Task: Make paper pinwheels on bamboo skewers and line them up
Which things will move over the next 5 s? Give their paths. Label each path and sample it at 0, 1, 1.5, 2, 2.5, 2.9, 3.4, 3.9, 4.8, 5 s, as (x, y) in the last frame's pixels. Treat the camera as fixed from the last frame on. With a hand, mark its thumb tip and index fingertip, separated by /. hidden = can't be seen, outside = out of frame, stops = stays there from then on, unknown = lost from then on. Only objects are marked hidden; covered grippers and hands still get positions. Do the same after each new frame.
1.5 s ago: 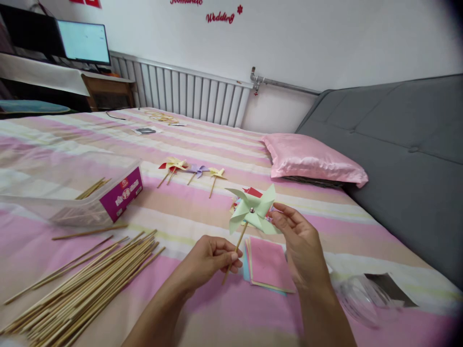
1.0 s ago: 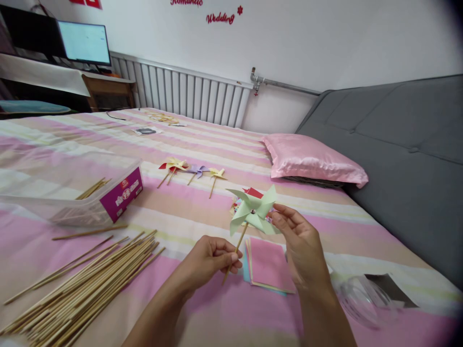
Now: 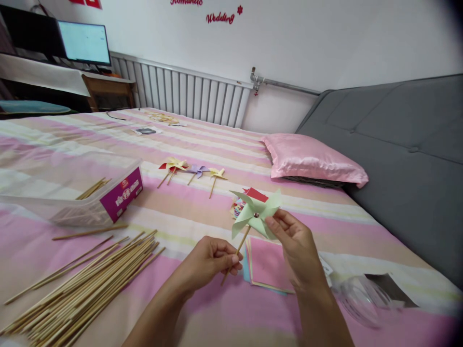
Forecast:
light green paper pinwheel on a skewer: (255, 216) (260, 220) (259, 220) (255, 218) (250, 205) (252, 207) (254, 209) (248, 206) (253, 210) (253, 210)
left hand: (244, 258)/(243, 265) (246, 262)/(244, 269) (246, 261)/(244, 269) (243, 257)/(238, 262) (241, 251)/(235, 254) (241, 253)/(235, 257) (242, 257)/(236, 261) (241, 251)/(234, 255) (244, 253)/(228, 252) (246, 253)/(231, 252)
right hand: (267, 216)/(265, 207) (260, 219)/(257, 210) (262, 218)/(257, 211) (264, 217)/(267, 208) (265, 215)/(255, 213) (264, 217)/(259, 215) (263, 217)/(258, 215) (264, 215)/(257, 212) (238, 236)/(235, 232) (239, 233)/(238, 232)

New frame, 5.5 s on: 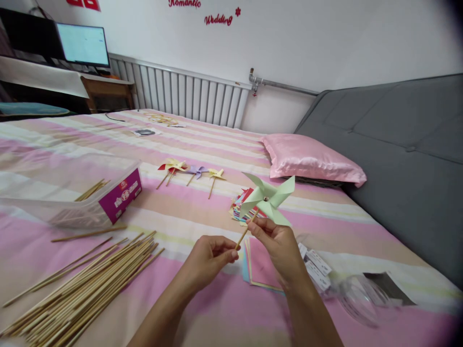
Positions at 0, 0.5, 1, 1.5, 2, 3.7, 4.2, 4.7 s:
light green paper pinwheel on a skewer: (265, 200) (258, 199) (257, 197) (255, 196) (255, 196) (240, 159) (236, 170) (233, 178)
left hand: (242, 253)/(242, 253) (240, 257)/(240, 259) (239, 256)/(239, 258) (239, 254)/(239, 257) (238, 254)/(239, 257) (217, 243)/(222, 244) stops
right hand: (249, 223)/(246, 220) (253, 219)/(252, 213) (256, 218)/(256, 212) (278, 212)/(278, 202) (274, 212)/(274, 212) (220, 184)/(222, 189) unknown

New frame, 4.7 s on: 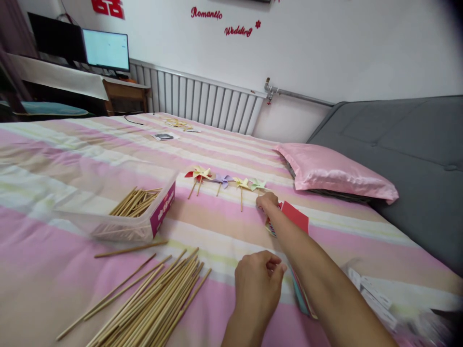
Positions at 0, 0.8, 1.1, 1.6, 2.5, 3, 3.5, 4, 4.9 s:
left hand: (283, 267)/(286, 268) (281, 265)/(285, 267) (281, 267)/(286, 268) (280, 264)/(287, 266) (264, 243)/(270, 243) (263, 239)/(263, 240) (285, 253)/(282, 256) (289, 256)/(283, 257) (289, 263)/(284, 265)
right hand: (258, 193)/(261, 192) (244, 200)/(250, 201) (241, 205)/(244, 205) (242, 199)/(246, 198) (215, 197)/(217, 193) (282, 208)/(277, 201) (340, 284)/(323, 257) (329, 302)/(308, 263) (328, 313)/(308, 261)

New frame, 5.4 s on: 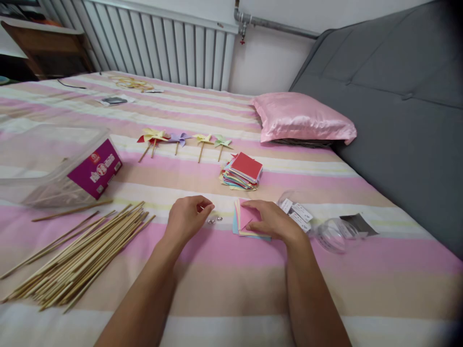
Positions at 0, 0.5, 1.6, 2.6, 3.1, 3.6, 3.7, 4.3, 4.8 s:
pink paper square: (248, 218) (248, 218) (248, 218) (248, 220) (249, 213) (266, 190) (266, 189) (230, 192) (210, 186)
right hand: (248, 225)/(242, 204) (250, 227)/(242, 204) (248, 229)/(241, 201) (250, 239)/(240, 202) (251, 222)/(245, 210) (271, 185)/(270, 189) (273, 181)/(272, 181) (240, 192)/(236, 189) (230, 199)/(220, 196)

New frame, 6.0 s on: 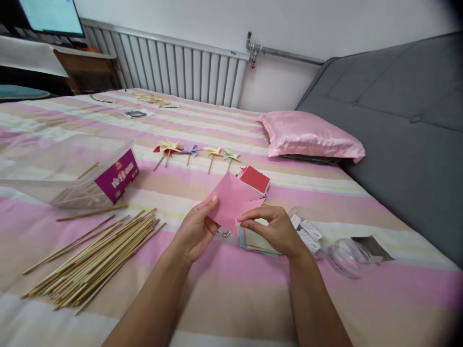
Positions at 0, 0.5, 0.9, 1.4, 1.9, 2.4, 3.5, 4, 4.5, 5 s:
pink paper square: (231, 201) (234, 215) (235, 218) (236, 220) (236, 220) (236, 220) (233, 217) (234, 219) (221, 207) (221, 210)
left hand: (220, 197)/(227, 193) (232, 210)/(233, 219) (234, 212)/(224, 227) (240, 219)/(238, 224) (242, 221)/(244, 220) (243, 220)/(244, 221) (237, 218)/(238, 212) (236, 218)/(238, 212) (220, 204)/(219, 202) (224, 207)/(225, 202)
right hand: (241, 222)/(237, 221) (243, 226)/(245, 231) (243, 220)/(245, 227) (244, 220)/(248, 226) (243, 219)/(246, 226) (244, 219)/(247, 225) (245, 213)/(249, 188) (252, 204)/(256, 187) (250, 224)/(244, 214) (237, 229)/(229, 223)

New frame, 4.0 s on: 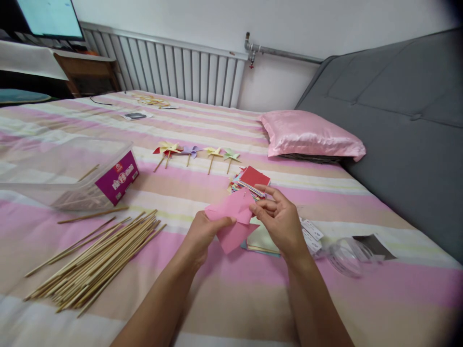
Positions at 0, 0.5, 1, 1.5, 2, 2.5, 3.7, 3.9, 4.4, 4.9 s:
pink paper square: (234, 220) (221, 207) (221, 210) (223, 204) (223, 202) (225, 203) (228, 203) (229, 203) (232, 223) (232, 227)
left hand: (236, 218)/(238, 212) (220, 205)/(219, 202) (224, 207)/(225, 203) (226, 205)/(225, 202) (227, 206)/(227, 215) (232, 208)/(231, 224) (232, 209)/(232, 208) (234, 210)/(235, 211) (232, 213)/(230, 225) (234, 216)/(235, 227)
right hand: (252, 204)/(256, 187) (250, 224)/(244, 214) (237, 229)/(229, 224) (233, 221)/(232, 221) (234, 210)/(237, 214) (235, 209)/(239, 215) (236, 206)/(256, 188) (238, 205)/(254, 188) (240, 216)/(244, 192) (236, 222)/(241, 197)

